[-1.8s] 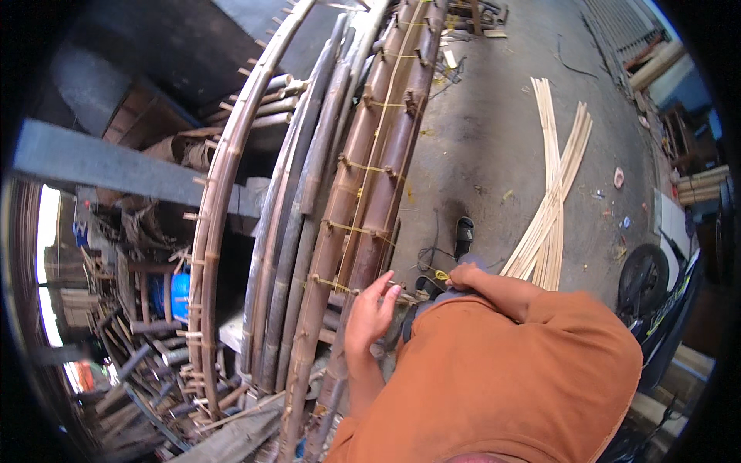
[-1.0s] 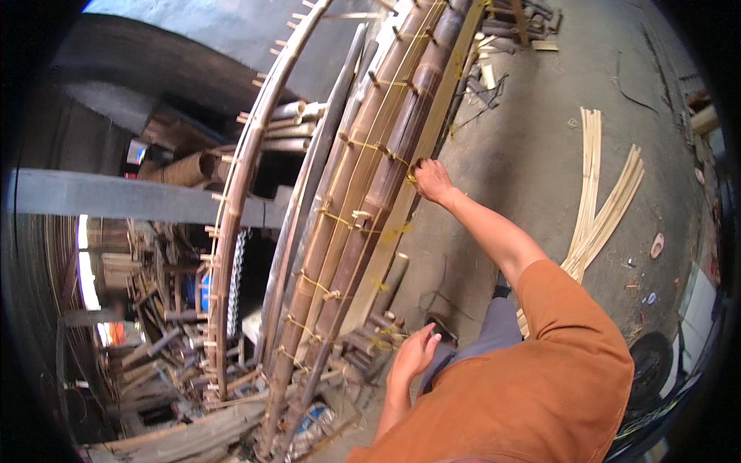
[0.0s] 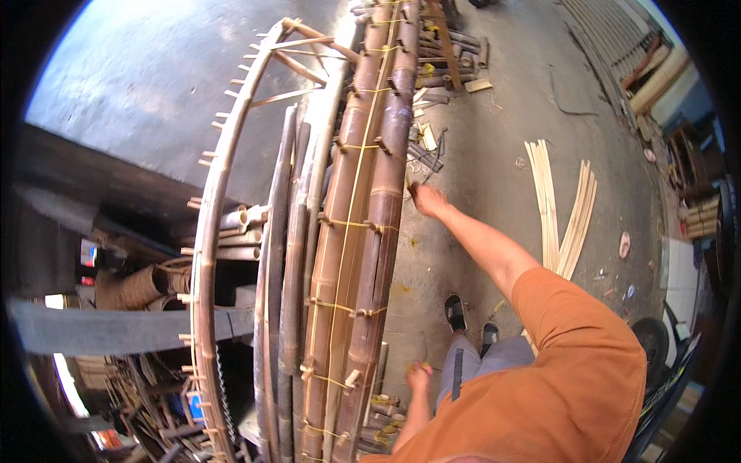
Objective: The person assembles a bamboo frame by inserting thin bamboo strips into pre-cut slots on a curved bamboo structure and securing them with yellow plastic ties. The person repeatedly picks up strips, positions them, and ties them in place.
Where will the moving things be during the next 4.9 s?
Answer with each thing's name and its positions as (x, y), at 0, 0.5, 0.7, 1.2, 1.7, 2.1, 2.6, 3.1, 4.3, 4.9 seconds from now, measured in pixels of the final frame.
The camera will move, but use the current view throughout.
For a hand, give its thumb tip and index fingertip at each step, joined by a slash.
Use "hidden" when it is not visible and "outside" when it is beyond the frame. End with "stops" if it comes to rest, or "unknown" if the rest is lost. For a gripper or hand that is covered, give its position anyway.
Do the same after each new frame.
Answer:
thin bamboo strip: hidden hidden hidden (545, 312) (606, 244) (592, 95) (404, 186) (372, 123) (390, 42) (396, 28)
left hand: (413, 358)/(419, 362) (439, 354)/(424, 360) (476, 374)/(451, 355) (479, 378)/(462, 347) (485, 351)/(454, 341) (508, 289)/(480, 273) (385, 364)/(388, 369) (312, 317)/(302, 326) (400, 19)/(397, 24) (402, 16)/(399, 21)
right hand: (424, 196)/(424, 193) (498, 283)/(503, 280) (519, 317)/(522, 318) (536, 319)/(542, 319) (602, 271)/(604, 270) (589, 124)/(584, 115) (396, 132)/(393, 125) (439, 161)/(437, 174) (451, 24)/(451, 30) (433, 18)/(434, 24)

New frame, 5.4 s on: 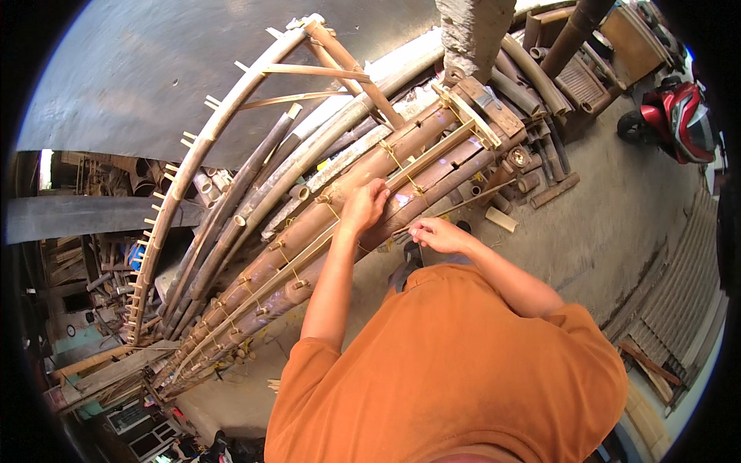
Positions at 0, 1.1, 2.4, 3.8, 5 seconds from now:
thin bamboo strip: (318, 244) (319, 241) (337, 223) (325, 234) (325, 234)
left hand: (387, 190)/(383, 188) (399, 184)/(395, 174) (462, 139)/(453, 137) (339, 141)/(332, 139) (303, 159)/(311, 159)
right hand: (413, 232)/(411, 234) (332, 180)/(350, 179) (504, 145)/(499, 147) (449, 213)/(433, 221) (360, 271)/(370, 277)

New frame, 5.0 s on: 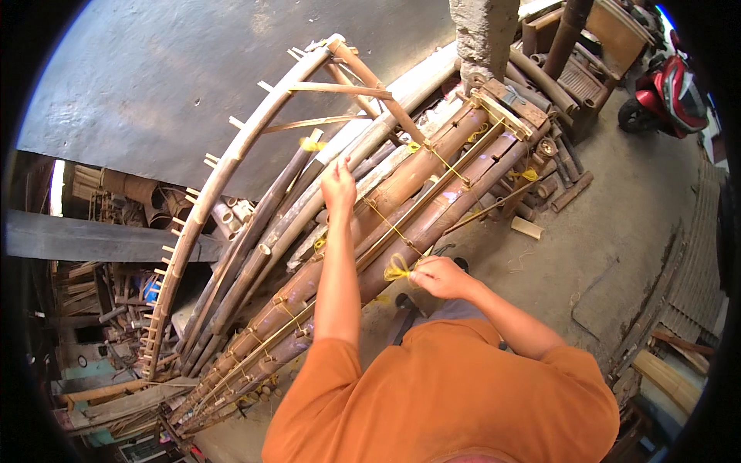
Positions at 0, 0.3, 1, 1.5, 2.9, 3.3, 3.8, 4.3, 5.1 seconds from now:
thin bamboo strip: (368, 252) (368, 252) (321, 295) (335, 277) (335, 277) (335, 277) (334, 271) (309, 299) (249, 354)
yellow twine bundle: hidden hidden (285, 241) (352, 330) hidden hidden hidden hidden hidden
yellow twine bundle: hidden hidden (303, 304) (291, 214) hidden hidden hidden hidden hidden
yellow twine bundle: hidden hidden hidden hidden hidden hidden (232, 323) (287, 387) hidden
left hand: (346, 165)/(352, 165) (336, 203)/(332, 200) (345, 277)/(347, 273) (301, 227)/(308, 230) (273, 283)/(282, 282) (283, 266)/(281, 256) (280, 329)/(276, 324) (271, 334)/(274, 329) (230, 344)/(233, 339)
right hand: (416, 273)/(425, 280) (434, 264)/(418, 271) (295, 254)/(310, 262) (357, 331)/(372, 333) (309, 356)/(322, 358) (304, 362)/(307, 356) (213, 351)/(218, 351) (276, 379)/(291, 380) (273, 371)/(264, 373)

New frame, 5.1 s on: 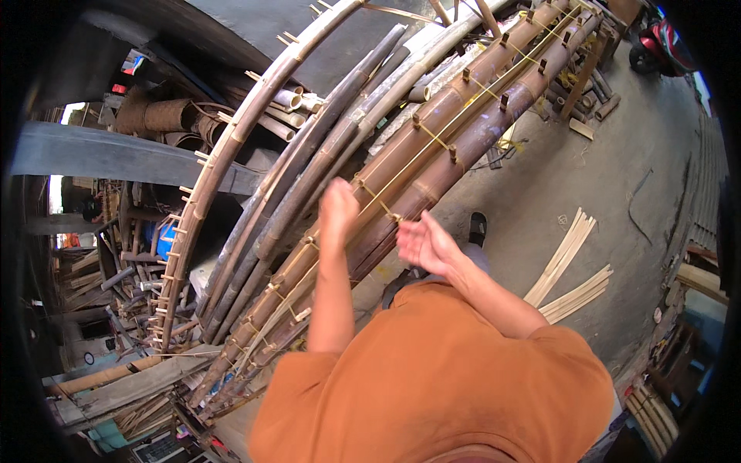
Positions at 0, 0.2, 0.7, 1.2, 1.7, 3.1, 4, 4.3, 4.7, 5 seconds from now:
thin bamboo strip: (376, 200) (383, 185) (376, 199) (355, 215) (338, 232) (304, 279) (308, 273) (308, 273) (282, 308) (285, 302)
yellow twine bundle: hidden (422, 176) (400, 269) hidden hidden hidden hidden hidden hidden hidden
left hand: (347, 184)/(348, 182) (380, 205)/(368, 195) (374, 196)/(377, 200) (337, 154)/(331, 152) (334, 249)/(328, 241) (301, 300)/(294, 289) (270, 285)/(279, 282) (266, 245)/(268, 240) (274, 333)/(272, 326) (271, 324)/(269, 317)
right hand: (425, 212)/(402, 227) (336, 192)/(334, 211) (397, 256)/(412, 253) (395, 268)/(384, 257) (284, 261)/(283, 273) (327, 314)/(321, 316) (307, 346)/(324, 345) (310, 346)/(324, 345) (293, 346)/(288, 351) (226, 332)/(234, 333)

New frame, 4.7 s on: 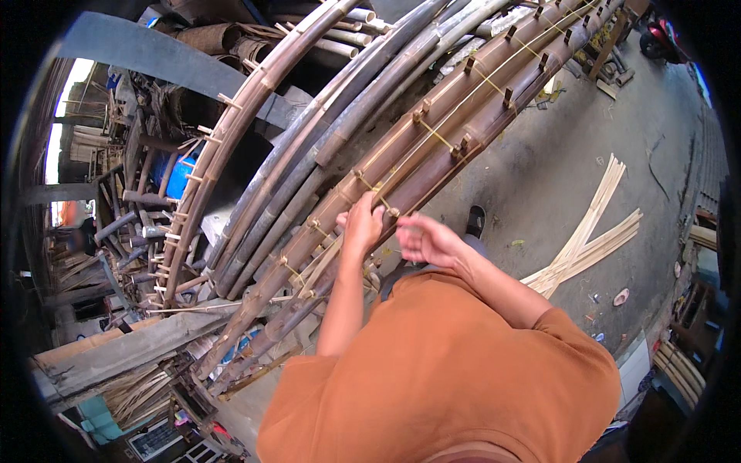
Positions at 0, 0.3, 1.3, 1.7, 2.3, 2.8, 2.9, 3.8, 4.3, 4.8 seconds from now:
thin bamboo strip: (399, 166) (405, 157) (410, 153) (372, 191) (375, 186) (373, 196) stops
yellow twine bundle: hidden hidden hidden hidden (345, 279) (372, 283) (377, 284) hidden hidden hidden
yellow twine bundle: hidden hidden hidden hidden hidden hidden hidden (248, 279) (294, 302) (330, 318)
left hand: (381, 205)/(373, 198) (375, 195)/(369, 187) (342, 143)/(340, 139) (344, 242)/(335, 232) (335, 234)/(338, 234) (297, 185)/(295, 182) (281, 203)/(282, 198) (300, 271)/(306, 269) (270, 219)/(275, 218) (241, 288)/(244, 274)
right hand: (415, 216)/(405, 226) (322, 183)/(326, 195) (389, 263)/(393, 255) (365, 237)/(354, 245) (346, 289)/(367, 289) (336, 304)/(346, 285) (326, 324)/(329, 303) (254, 287)/(272, 297) (323, 319)/(338, 317) (328, 313)/(339, 311)

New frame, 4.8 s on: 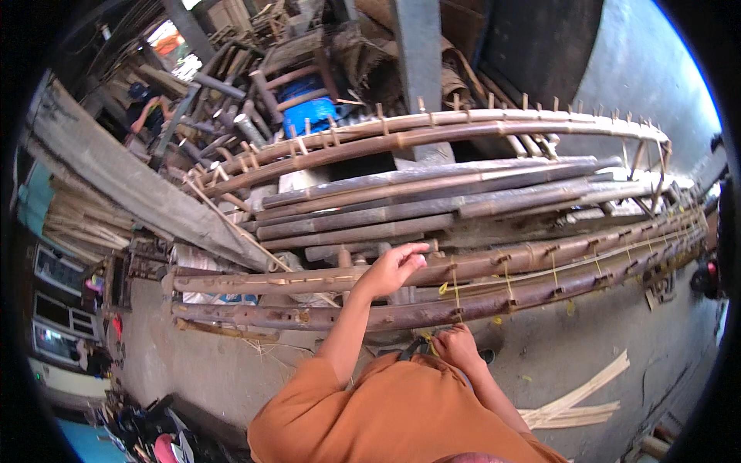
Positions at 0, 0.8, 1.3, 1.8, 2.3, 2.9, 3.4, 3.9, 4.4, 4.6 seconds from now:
thin bamboo strip: hidden hidden hidden hidden hidden hidden hidden (526, 425) (545, 420) (577, 416)
yellow twine bundle: (432, 344) (414, 346) (412, 343) (415, 342) (453, 353) hidden hidden hidden hidden hidden
left hand: (421, 258)/(427, 248) outside outside outside outside (595, 362)/(595, 349) (553, 371)/(550, 362) (542, 386)/(549, 373) (542, 396)/(547, 383) (545, 385)/(541, 371)
right hand: (435, 338)/(444, 342) (422, 348)/(429, 344) (423, 350)/(427, 346) (425, 348)/(429, 346) (479, 357)/(478, 351) (559, 424)/(557, 424) (530, 420)/(524, 421) (520, 424)/(519, 428) (531, 429)/(531, 430) (569, 424)/(567, 425)

